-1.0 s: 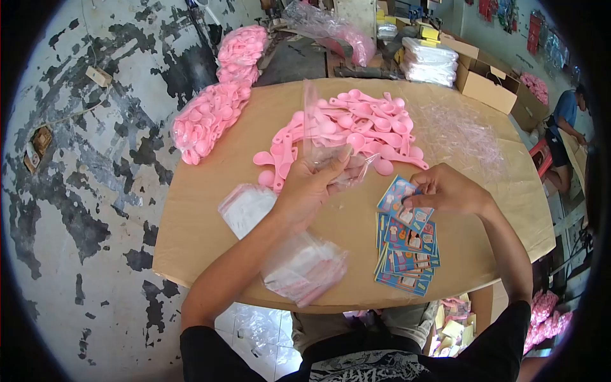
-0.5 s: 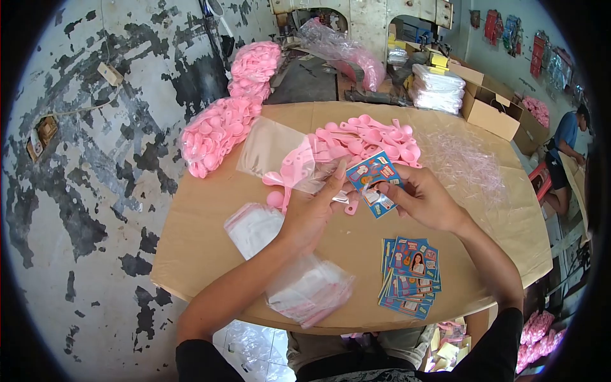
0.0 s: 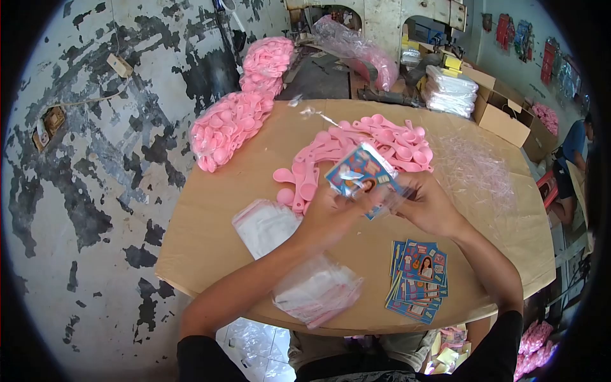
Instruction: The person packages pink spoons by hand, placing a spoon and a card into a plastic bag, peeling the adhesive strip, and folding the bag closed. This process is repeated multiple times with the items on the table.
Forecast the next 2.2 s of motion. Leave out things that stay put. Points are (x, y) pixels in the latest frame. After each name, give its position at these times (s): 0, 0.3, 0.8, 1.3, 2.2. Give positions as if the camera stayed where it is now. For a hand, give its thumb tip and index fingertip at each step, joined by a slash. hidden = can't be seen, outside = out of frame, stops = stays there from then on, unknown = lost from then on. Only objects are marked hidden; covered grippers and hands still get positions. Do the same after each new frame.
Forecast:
clear plastic bag: (346, 158) (328, 183) (341, 171) (352, 160) (391, 162)
blue printed card: (365, 180) (355, 188) (361, 177) (371, 169) (379, 157)
left hand: (376, 190)/(376, 173) (360, 174)/(366, 145) (348, 162)/(354, 152) (349, 165)/(351, 165) (421, 286)/(429, 264)
right hand: (382, 199)/(375, 197) (372, 199)/(367, 195) (375, 184)/(368, 174) (385, 175)/(377, 176) (398, 164)/(402, 173)

